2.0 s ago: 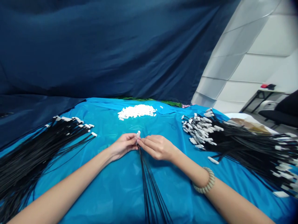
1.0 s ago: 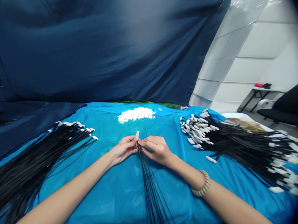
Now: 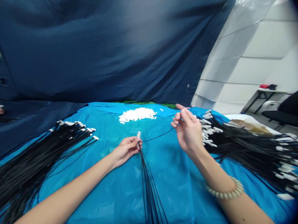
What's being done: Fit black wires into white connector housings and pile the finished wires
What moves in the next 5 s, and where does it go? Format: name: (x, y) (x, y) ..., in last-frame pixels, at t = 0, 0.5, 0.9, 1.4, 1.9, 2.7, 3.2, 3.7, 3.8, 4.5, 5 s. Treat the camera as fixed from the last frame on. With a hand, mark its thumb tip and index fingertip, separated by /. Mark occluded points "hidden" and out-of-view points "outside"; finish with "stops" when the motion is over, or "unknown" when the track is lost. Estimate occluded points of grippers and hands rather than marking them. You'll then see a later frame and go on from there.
left hand: (139, 140)/(141, 141) (142, 141)/(143, 141) (142, 141)/(144, 142) (143, 142)/(144, 144) (144, 143)/(145, 146) (141, 140)/(142, 141) (140, 139)/(142, 141) (140, 139)/(143, 140) (141, 140)/(143, 140) (141, 140)/(143, 141) (144, 143)/(145, 146)
right hand: (182, 110)/(178, 105) (152, 135)/(149, 135) (149, 138)/(146, 139) (149, 139)/(147, 141) (148, 141)/(145, 142) (145, 151)/(141, 151) (173, 119)/(170, 118) (150, 138)/(149, 143) (150, 138)/(148, 143) (150, 139)/(149, 144) (149, 142)/(148, 146)

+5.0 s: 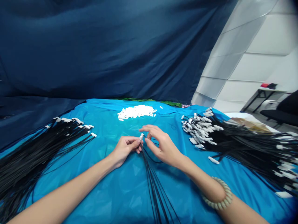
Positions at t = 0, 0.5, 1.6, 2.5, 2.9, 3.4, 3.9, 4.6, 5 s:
white connector housing: (142, 136) (142, 137) (136, 131) (138, 132) (138, 132) (139, 132) (137, 131) (137, 132) (141, 136)
left hand: (143, 141)/(144, 144) (143, 142)/(145, 145) (138, 138)/(140, 138) (139, 140)/(141, 140) (140, 140)/(141, 139) (140, 139)/(143, 141) (139, 137)/(141, 139) (139, 138)/(142, 140) (143, 141)/(144, 144)
right hand: (148, 140)/(147, 144) (149, 140)/(148, 144) (146, 145)/(142, 144) (145, 148)/(142, 148) (150, 141)/(147, 140) (163, 127)/(159, 121) (158, 132)/(156, 132) (157, 133)/(155, 133) (152, 136)/(155, 139)

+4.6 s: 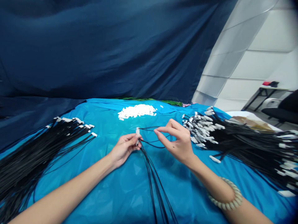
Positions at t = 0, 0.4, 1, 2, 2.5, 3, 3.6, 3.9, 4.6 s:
white connector housing: (138, 131) (141, 135) (141, 134) (139, 134) (139, 132) (140, 132) (141, 133) (143, 136) (137, 131)
left hand: (140, 137)/(142, 139) (143, 140)/(145, 143) (142, 140)/(145, 142) (141, 138)/(142, 140) (140, 137)/(142, 139) (142, 138)/(144, 139) (143, 138)/(145, 139) (145, 141)/(147, 142) (140, 136)/(142, 137)
right hand: (158, 132)/(155, 132) (152, 135)/(155, 138) (150, 140)/(145, 136) (167, 123)/(162, 121) (158, 129)/(153, 127) (152, 134)/(149, 136) (151, 134)/(149, 138) (150, 137)/(151, 142) (151, 140)/(147, 137)

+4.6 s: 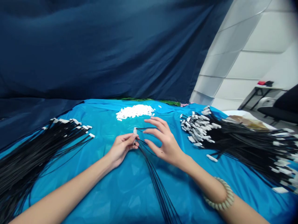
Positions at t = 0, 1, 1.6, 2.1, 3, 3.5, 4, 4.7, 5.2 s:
white connector housing: (135, 131) (133, 130) (134, 130) (137, 132) (137, 133) (140, 136) (135, 132) stops
left hand: (137, 136)/(140, 138) (135, 135)/(138, 136) (136, 136)/(138, 137) (138, 137)/(141, 139) (139, 138)/(142, 140) (142, 142)/(144, 144) (137, 137)/(139, 138) stops
right hand: (148, 140)/(144, 137) (145, 149)/(140, 151) (175, 115)/(171, 114) (148, 135)/(145, 136) (148, 135)/(146, 137) (147, 139)/(146, 143) (145, 146)/(138, 144) (163, 125)/(157, 124) (152, 134)/(150, 135)

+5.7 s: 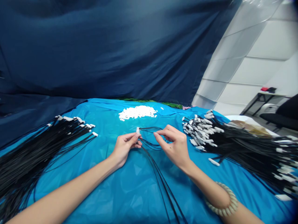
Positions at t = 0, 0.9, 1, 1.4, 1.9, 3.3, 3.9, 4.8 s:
white connector housing: (138, 131) (138, 131) (138, 131) (138, 131) (138, 131) (144, 138) (140, 132) (134, 129)
left hand: (140, 136)/(142, 136) (140, 135)/(141, 135) (140, 135)/(142, 136) (140, 136)/(142, 136) (140, 136)/(142, 136) (147, 143)/(149, 143) (142, 138)/(144, 139) (136, 134)/(138, 134)
right hand: (156, 133)/(155, 138) (156, 134)/(154, 138) (156, 134)/(155, 138) (156, 134)/(155, 139) (156, 136)/(154, 139) (151, 141)/(152, 146) (153, 135)/(150, 133) (151, 151)/(146, 151)

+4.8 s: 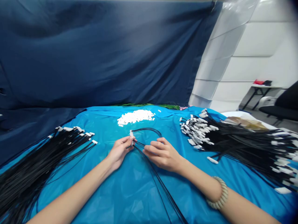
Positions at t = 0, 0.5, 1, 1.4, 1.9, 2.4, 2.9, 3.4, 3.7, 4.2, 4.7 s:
black wire bundle: (152, 169) (149, 171) (145, 174) (149, 173) stops
white connector housing: (131, 134) (134, 135) (135, 136) (135, 136) (136, 137) stops
left hand: (134, 139)/(136, 139) (137, 141)/(138, 143) (138, 142)/(140, 143) (138, 141)/(139, 142) (139, 142)/(140, 143) (140, 142)/(142, 143) (140, 142)/(142, 144) (141, 142)/(143, 144) (140, 143)/(143, 144) (141, 144)/(144, 145) (139, 142)/(142, 143)
right hand: (148, 155)/(144, 155) (148, 156)/(143, 158) (147, 162)/(142, 160) (147, 154)/(143, 152) (174, 118)/(170, 113) (149, 140)/(148, 143) (149, 142)/(148, 144) (149, 142)/(147, 145) (148, 143)/(146, 144) (147, 145)/(144, 146) (147, 146)/(142, 140)

